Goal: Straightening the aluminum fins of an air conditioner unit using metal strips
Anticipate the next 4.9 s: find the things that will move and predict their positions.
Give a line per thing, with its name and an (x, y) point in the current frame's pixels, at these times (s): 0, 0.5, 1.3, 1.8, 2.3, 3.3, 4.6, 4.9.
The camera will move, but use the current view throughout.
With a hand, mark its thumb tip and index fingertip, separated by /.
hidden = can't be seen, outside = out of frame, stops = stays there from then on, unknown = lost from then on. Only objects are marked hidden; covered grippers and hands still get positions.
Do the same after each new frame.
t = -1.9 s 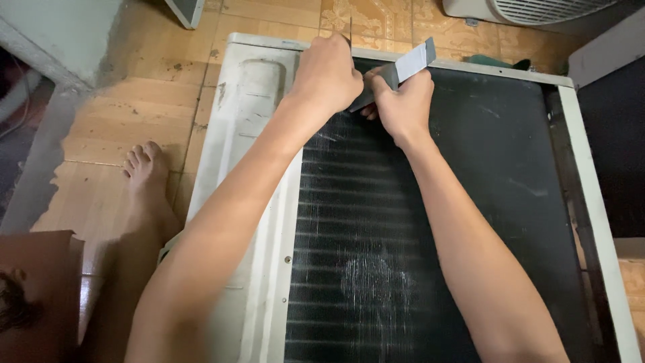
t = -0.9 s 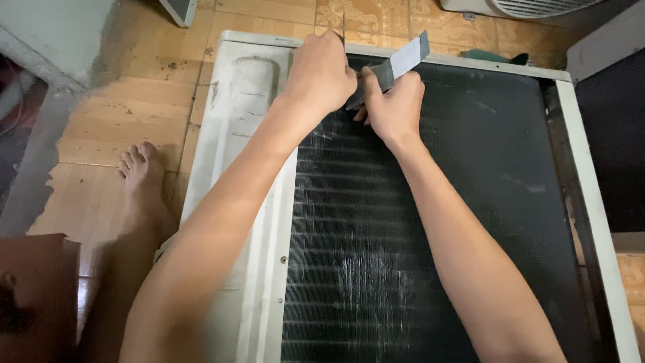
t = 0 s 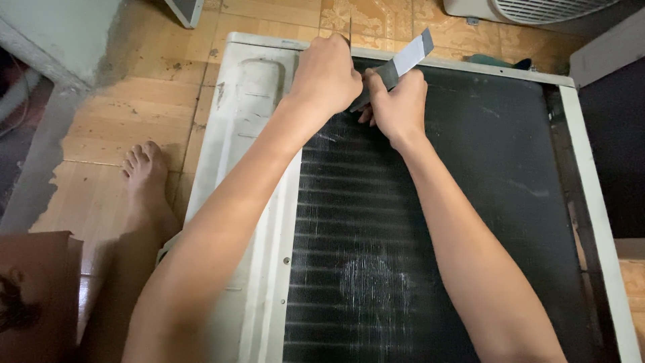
gray metal strip with white label: (391, 71) (392, 71) (392, 70) (389, 69) (389, 71) (394, 77) (388, 77) (419, 78)
right hand: (370, 74)/(369, 99) (372, 74)/(369, 94) (371, 73)/(369, 94) (370, 74)/(370, 95) (367, 75)/(365, 93) (367, 80)/(367, 82) (361, 78)/(361, 85) (394, 66)/(396, 73)

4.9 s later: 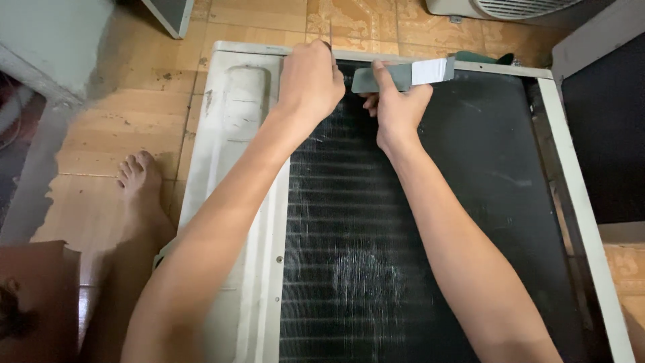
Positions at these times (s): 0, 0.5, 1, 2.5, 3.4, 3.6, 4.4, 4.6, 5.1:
gray metal strip with white label: (403, 76) (382, 71) (380, 70) (394, 71) (394, 70) (394, 69) (393, 69) (393, 69) (403, 70)
left hand: (328, 72)/(326, 76) (332, 67)/(328, 69) (332, 67)/(328, 69) (329, 69)/(327, 72) (334, 51)/(332, 43) (334, 53)/(332, 46) (332, 57)/(326, 53) (332, 57)/(326, 57) (328, 65)/(324, 63)
right hand: (378, 65)/(381, 71) (355, 72)/(355, 79) (354, 75)/(355, 82) (368, 67)/(368, 81) (369, 64)/(367, 73) (369, 64)/(370, 75) (368, 63)/(366, 70) (367, 64)/(366, 72) (382, 57)/(381, 71)

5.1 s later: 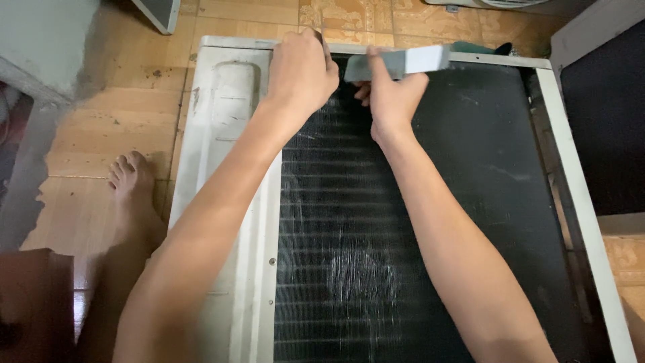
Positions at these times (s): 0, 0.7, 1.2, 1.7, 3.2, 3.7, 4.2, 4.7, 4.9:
gray metal strip with white label: (397, 64) (418, 60) (399, 71) (388, 76) (384, 75) (379, 70) (410, 71) (406, 69) (404, 69)
plain gray metal strip: (326, 50) (325, 55) (319, 62) (324, 62) (325, 62) (334, 62) (324, 50) (318, 56) (317, 58)
left hand: (321, 59)/(317, 58) (332, 61)/(330, 65) (329, 69)/(329, 72) (331, 71)/(330, 72) (330, 67)/(327, 81) (336, 73)/(334, 77) (328, 61)/(325, 71) (325, 58)/(319, 68) (324, 66)/(323, 67)
right hand: (375, 51)/(375, 65) (401, 54)/(402, 49) (383, 67)/(383, 67) (370, 74)/(368, 75) (369, 75)/(366, 77) (362, 74)/(358, 91) (393, 63)/(380, 68) (388, 61)/(376, 66) (388, 61)/(377, 64)

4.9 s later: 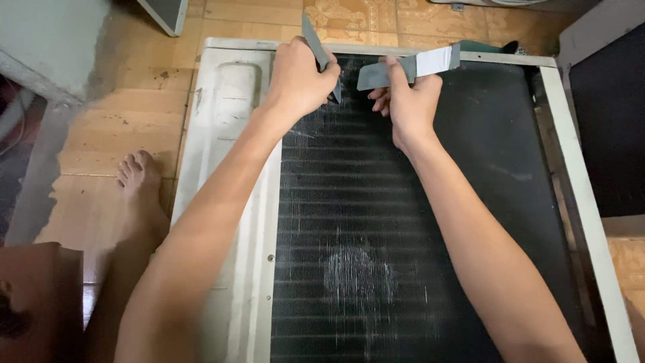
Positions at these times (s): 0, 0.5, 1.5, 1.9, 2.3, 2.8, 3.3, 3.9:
gray metal strip with white label: (408, 69) (394, 72) (388, 69) (387, 68) (387, 67) (393, 64) (408, 66) (404, 65)
plain gray metal strip: (321, 58) (323, 59) (325, 58) (331, 56) (340, 57) (344, 52) (329, 53) (326, 56)
left hand: (329, 66)/(328, 68) (331, 68)/(333, 71) (333, 66)/(335, 74) (335, 63)/(330, 60) (340, 67)/(337, 70) (342, 60)/(340, 59) (335, 59)/(336, 58) (331, 64)/(335, 66)
right hand: (392, 61)/(381, 64) (373, 69)/(369, 80) (371, 70)/(366, 86) (370, 70)/(366, 91) (370, 68)/(368, 93) (374, 59)/(368, 69) (390, 61)/(381, 71) (386, 61)/(376, 72)

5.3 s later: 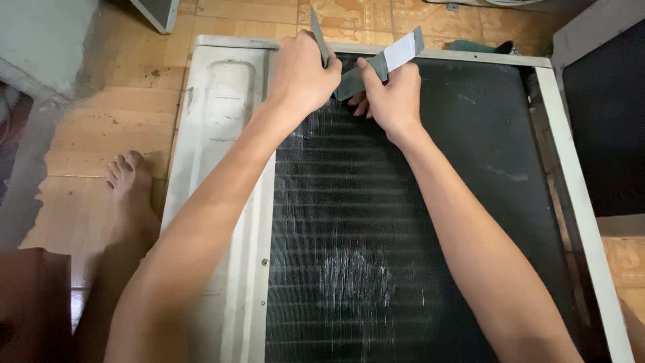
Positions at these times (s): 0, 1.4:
gray metal strip with white label: (380, 65) (398, 61)
plain gray metal strip: (324, 52) (308, 44)
left hand: (328, 60)/(325, 60) (319, 46)/(323, 42)
right hand: (363, 65)/(359, 87) (382, 57)/(371, 67)

